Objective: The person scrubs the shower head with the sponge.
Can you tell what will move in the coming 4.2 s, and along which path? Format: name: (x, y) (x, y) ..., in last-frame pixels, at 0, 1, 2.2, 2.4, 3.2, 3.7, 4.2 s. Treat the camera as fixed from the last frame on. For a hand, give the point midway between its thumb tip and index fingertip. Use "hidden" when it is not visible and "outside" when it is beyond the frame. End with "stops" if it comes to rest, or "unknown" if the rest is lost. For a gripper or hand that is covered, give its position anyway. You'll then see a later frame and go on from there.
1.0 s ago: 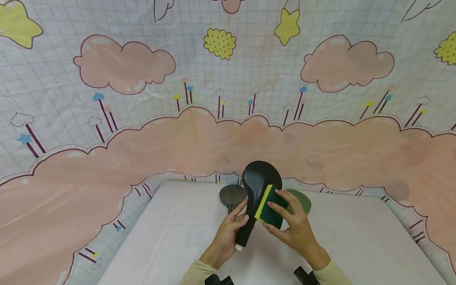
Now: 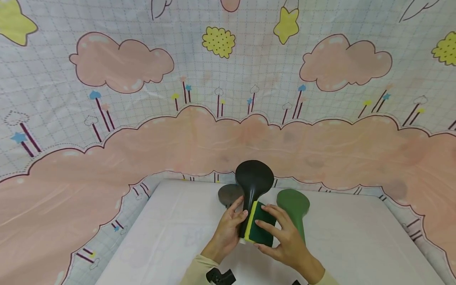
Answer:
black shower head: (251, 194) (256, 199) (261, 202) (262, 202) (262, 206) (266, 209) (266, 209)
green and yellow sponge: (260, 224) (309, 214) (326, 220) (326, 221) (326, 222) (325, 222) (315, 214)
left hand: (242, 203) (248, 205) (254, 205) (256, 206) (256, 214) (254, 213) (245, 211)
right hand: (250, 233) (299, 221) (315, 225) (314, 226) (314, 227) (312, 227) (303, 221)

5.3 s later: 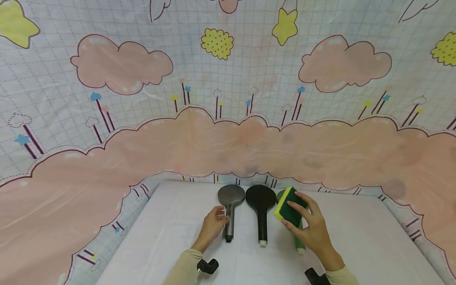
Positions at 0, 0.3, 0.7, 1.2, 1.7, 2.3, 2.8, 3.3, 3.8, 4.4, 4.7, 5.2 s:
gray shower head: (231, 206) (231, 206) (231, 205) (231, 206) (225, 205) (234, 196) (245, 192) (255, 193) (256, 194) (257, 197) stops
green and yellow sponge: (291, 207) (287, 209) (286, 210) (281, 207) (278, 208) (275, 205) (273, 202) (269, 202) (271, 202) (284, 197) (288, 197) (277, 201)
left hand: (222, 212) (224, 213) (225, 215) (227, 215) (220, 214) (225, 208) (234, 206) (243, 210) (245, 211) (244, 212) (245, 213) (246, 216)
right hand: (281, 212) (277, 214) (275, 215) (271, 213) (269, 214) (265, 211) (263, 208) (260, 208) (262, 208) (275, 202) (277, 201) (268, 207)

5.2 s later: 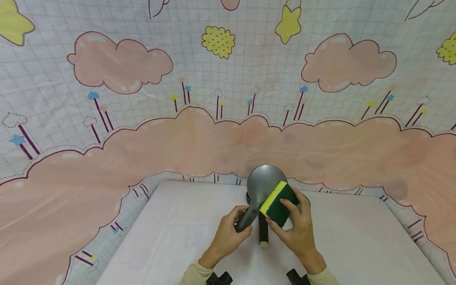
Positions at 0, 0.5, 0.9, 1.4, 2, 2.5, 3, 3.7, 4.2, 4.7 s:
gray shower head: (258, 199) (261, 206) (265, 210) (265, 213) (266, 212) (265, 213) (267, 215) (259, 218) (265, 218) (270, 215)
green and yellow sponge: (279, 203) (290, 200) (296, 198) (297, 198) (297, 198) (288, 201) (298, 198) (277, 207) (285, 203) (296, 200)
left hand: (247, 218) (250, 224) (253, 225) (249, 229) (251, 225) (252, 225) (252, 227) (251, 225) (252, 227) (255, 229)
right hand: (270, 209) (280, 204) (287, 202) (289, 202) (288, 202) (281, 207) (288, 202) (269, 214) (277, 209) (285, 204)

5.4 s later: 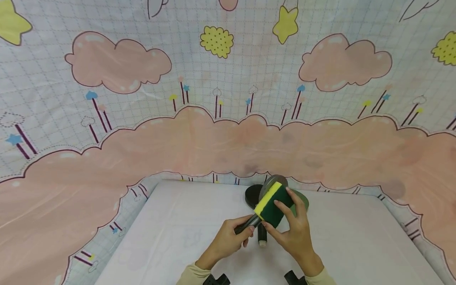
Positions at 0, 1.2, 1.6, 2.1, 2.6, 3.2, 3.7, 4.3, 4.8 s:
gray shower head: (256, 217) (257, 202) (256, 203) (256, 202) (254, 202) (256, 202) (257, 204) (256, 202) (257, 200)
green and yellow sponge: (274, 204) (274, 205) (274, 204) (291, 199) (285, 201) (289, 199) (279, 202) (274, 204) (270, 208)
left hand: (252, 221) (249, 217) (247, 216) (244, 216) (242, 215) (244, 214) (249, 220) (248, 217) (249, 216)
right hand: (265, 212) (265, 211) (265, 211) (281, 204) (276, 206) (279, 204) (270, 208) (264, 211) (261, 215)

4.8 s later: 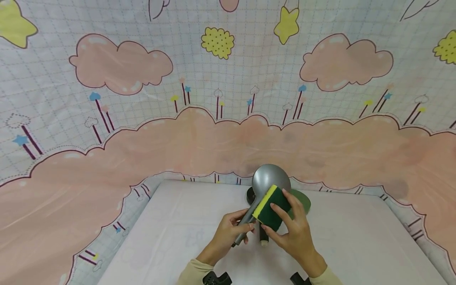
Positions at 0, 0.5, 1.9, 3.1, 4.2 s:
gray shower head: (259, 200) (260, 196) (253, 192) (256, 193) (257, 193)
green and yellow sponge: (271, 208) (277, 200) (267, 227) (268, 221) (269, 214)
right hand: (262, 215) (268, 208) (258, 238) (258, 233) (260, 225)

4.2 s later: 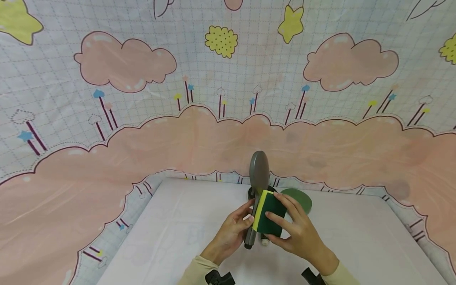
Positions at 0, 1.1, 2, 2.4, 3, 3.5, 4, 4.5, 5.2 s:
gray shower head: (258, 192) (252, 192) (256, 193) (253, 192) (257, 196) (259, 199) (260, 202) (258, 205) (256, 205)
green and yellow sponge: (269, 214) (262, 228) (265, 223) (262, 233) (269, 220) (272, 214) (278, 204) (284, 199) (285, 201)
left hand: (251, 208) (247, 206) (248, 207) (246, 205) (250, 211) (250, 214) (249, 216) (245, 218) (243, 218)
right hand: (261, 225) (253, 241) (255, 234) (253, 245) (258, 231) (263, 223) (271, 216) (276, 210) (278, 212)

